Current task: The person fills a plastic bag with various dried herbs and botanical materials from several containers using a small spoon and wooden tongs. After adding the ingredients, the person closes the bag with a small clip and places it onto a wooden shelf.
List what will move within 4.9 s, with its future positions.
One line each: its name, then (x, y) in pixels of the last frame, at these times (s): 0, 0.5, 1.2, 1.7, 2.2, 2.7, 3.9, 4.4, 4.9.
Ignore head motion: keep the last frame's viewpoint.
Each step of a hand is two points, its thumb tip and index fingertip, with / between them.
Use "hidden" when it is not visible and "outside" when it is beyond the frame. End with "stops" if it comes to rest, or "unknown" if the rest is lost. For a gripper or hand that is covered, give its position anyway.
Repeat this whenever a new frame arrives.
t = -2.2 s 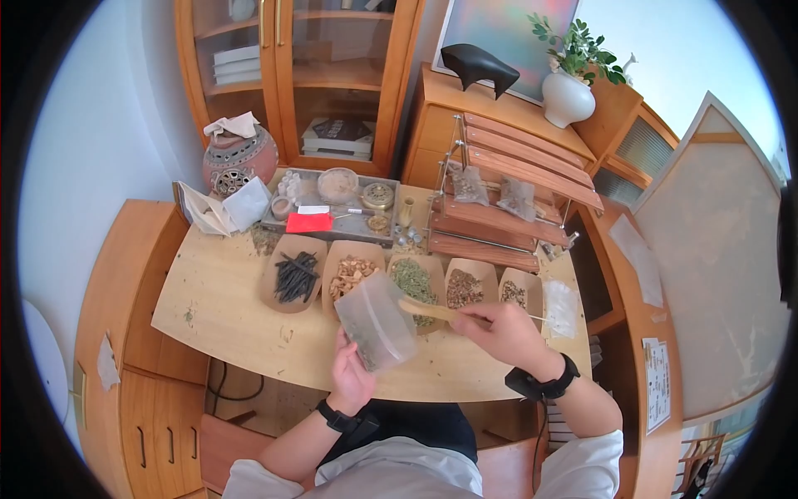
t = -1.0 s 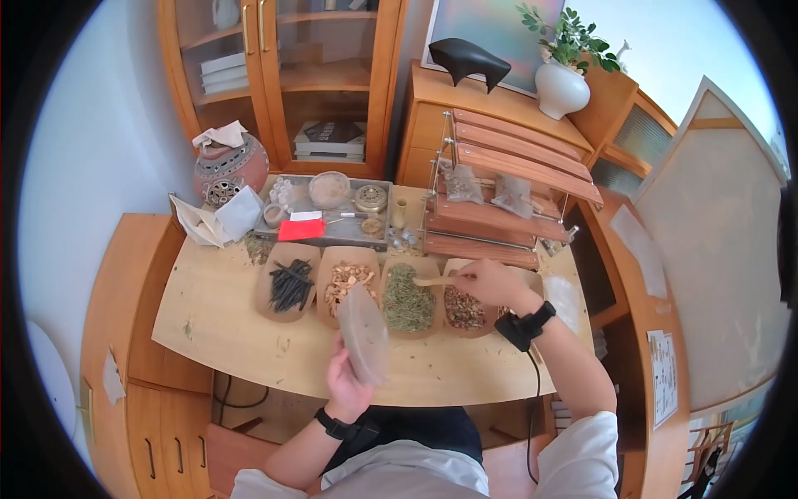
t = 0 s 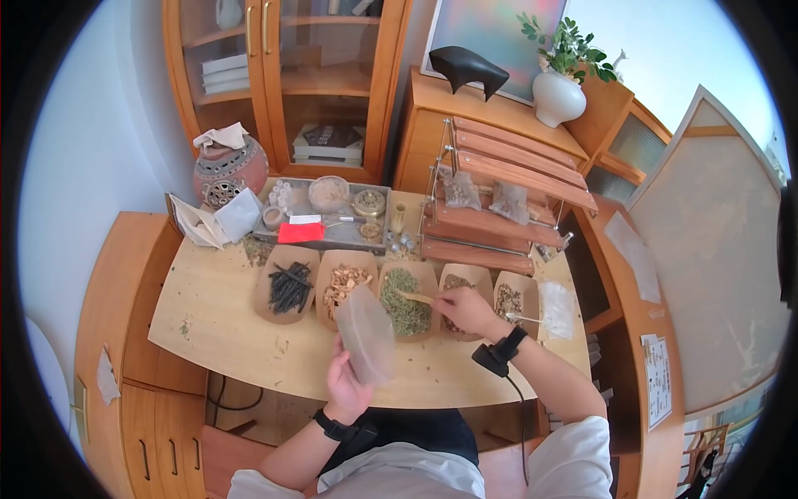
translucent plastic zip bag: (365, 334) (367, 330) (373, 331) (370, 329) (370, 328) (370, 328) (359, 336) (349, 337) (353, 336)
wooden tongs: (424, 299) (437, 288) (426, 320) (450, 312) (430, 306) (439, 290) (417, 320) (413, 319) (418, 305)
right hand: (436, 304)/(433, 305) (456, 295)/(447, 304) (447, 329)/(448, 324) (462, 314)/(468, 322) (435, 307)/(440, 312) (452, 298)/(452, 297) (435, 326)/(438, 325) (430, 323)/(435, 325) (429, 310)/(435, 314)

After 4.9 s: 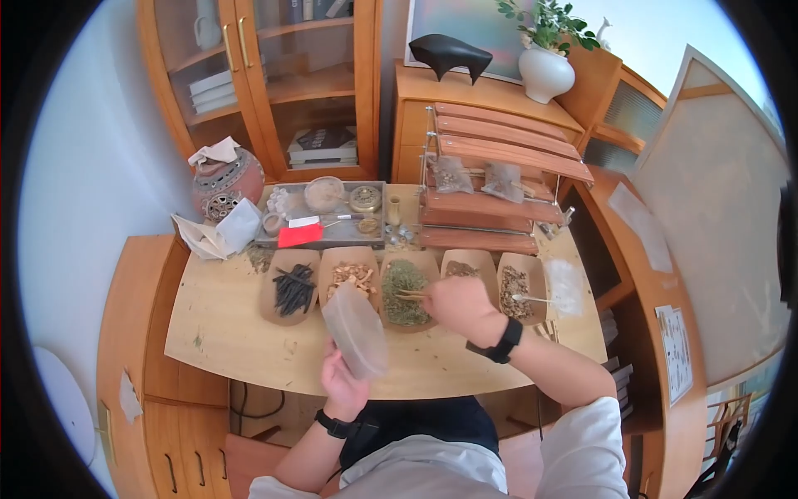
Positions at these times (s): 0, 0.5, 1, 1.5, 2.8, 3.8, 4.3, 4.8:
translucent plastic zip bag: (355, 331) (355, 329) (356, 329) (356, 330) (370, 322) stops
wooden tongs: (418, 294) (441, 291) (431, 292) (427, 284) (433, 301) (434, 277) (437, 289) (438, 295)
right hand: (429, 298)/(436, 302) (457, 290)/(461, 295) (441, 298)/(447, 300) (442, 292)/(444, 293) (457, 314)/(459, 306) (447, 278)/(451, 282) (452, 294)/(454, 289) (451, 304)/(457, 303)

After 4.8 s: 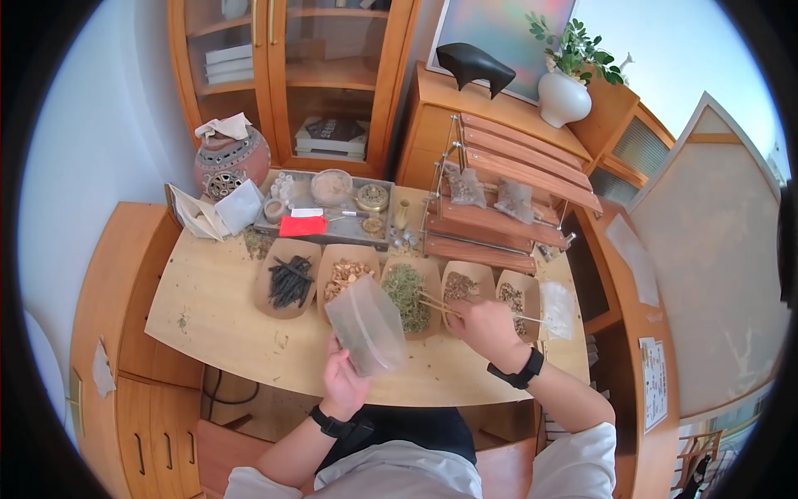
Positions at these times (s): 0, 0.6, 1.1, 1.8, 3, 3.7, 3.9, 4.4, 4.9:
wooden tongs: (441, 306) (431, 294) (435, 288) (421, 313) (439, 299) (432, 298) (436, 291) (428, 318) (453, 323)
right hand: (453, 315)/(459, 315) (442, 304)/(442, 297) (448, 298)/(448, 292) (440, 326)/(438, 320) (453, 300)/(454, 303) (445, 307)/(446, 305) (453, 303)/(453, 300) (452, 331)/(449, 322) (473, 340)/(472, 330)

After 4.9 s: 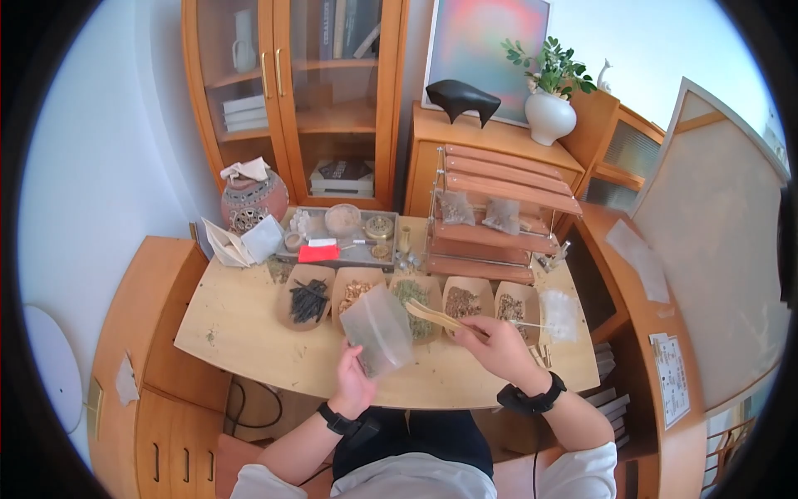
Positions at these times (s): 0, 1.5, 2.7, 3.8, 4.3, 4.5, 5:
translucent plastic zip bag: (377, 329) (372, 259) (381, 270) (366, 260) (371, 264) (375, 268) (375, 270)
wooden tongs: (443, 321) (400, 224) (398, 236) (421, 286) (439, 304) (425, 304) (428, 299)
left hand: (357, 346)/(363, 325) (350, 264)/(371, 256) (354, 265)/(375, 261) (344, 268)/(356, 256) (348, 270)/(362, 259) (351, 272)/(365, 263) (349, 272)/(367, 265)
right hand: (460, 334)/(461, 327) (396, 255)/(402, 247) (397, 267)/(405, 252) (432, 293)/(437, 291) (450, 306)/(455, 300) (436, 309)/(440, 303) (444, 307)/(442, 299)

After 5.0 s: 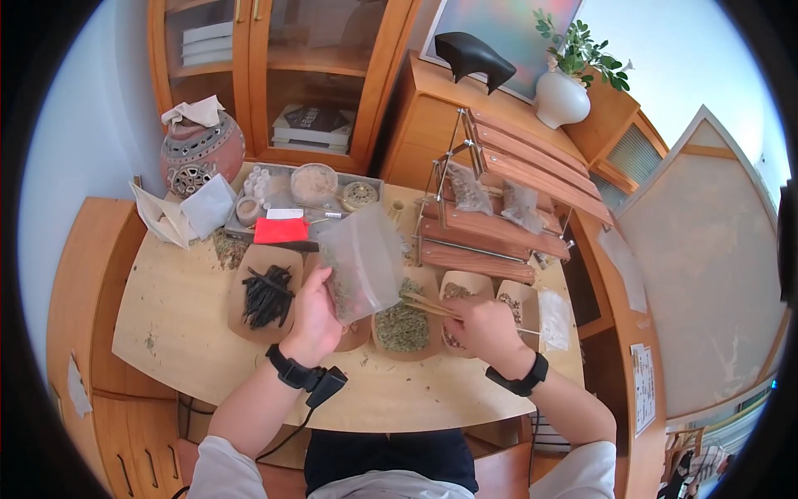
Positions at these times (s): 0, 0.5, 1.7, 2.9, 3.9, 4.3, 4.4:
wooden tongs: (430, 306) (427, 306) (423, 306) (438, 274) (435, 313) stops
left hand: (327, 266)/(349, 255) (329, 267)/(352, 258) (324, 265)/(345, 254) (339, 269)/(363, 264) (326, 262)/(347, 255) stops
right hand: (450, 319)/(447, 308) (438, 317)/(438, 303) (439, 314)/(434, 312) (460, 293)/(455, 286) (455, 325)/(460, 321) (450, 321)/(449, 312) (444, 319)/(445, 308)

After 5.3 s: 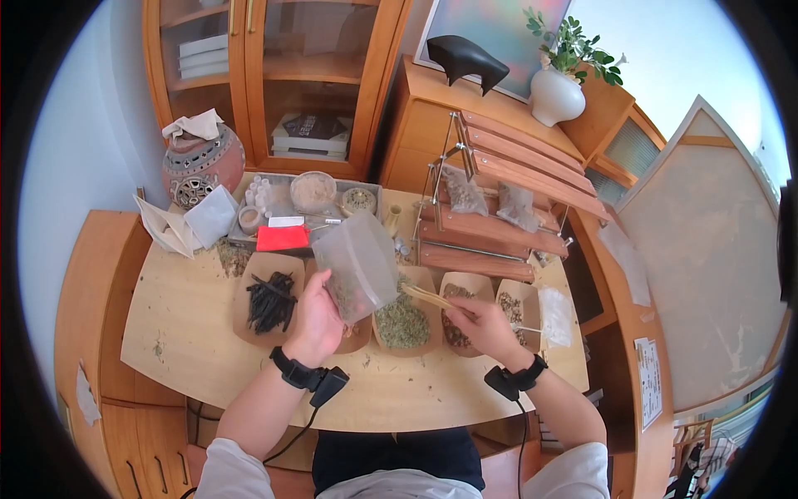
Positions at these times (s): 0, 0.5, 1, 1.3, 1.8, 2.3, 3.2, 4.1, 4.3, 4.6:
translucent plastic zip bag: (357, 264) (369, 272) (356, 266) (346, 258) (348, 258) (352, 260) (354, 261) (368, 268) (374, 273) (353, 264)
wooden tongs: (430, 297) (436, 276) (448, 284) (424, 303) (421, 297) (445, 291) (424, 307) (430, 271) (435, 284) (450, 310)
left hand: (328, 270)/(347, 260) (340, 272)/(360, 264) (328, 269)/(351, 259) (323, 270)/(348, 262) (324, 266)/(346, 252) (326, 267)/(350, 254) (326, 267)/(349, 256) (339, 271)/(361, 262) (341, 272)/(365, 264) (327, 268)/(350, 257)
right hand: (450, 314)/(451, 302) (456, 295)/(453, 285) (468, 309)/(467, 296) (444, 313)/(444, 309) (438, 301)/(442, 302) (459, 297)/(460, 294) (438, 315)/(436, 307) (458, 289)/(452, 285) (459, 297)/(457, 286) (472, 319)/(472, 318)

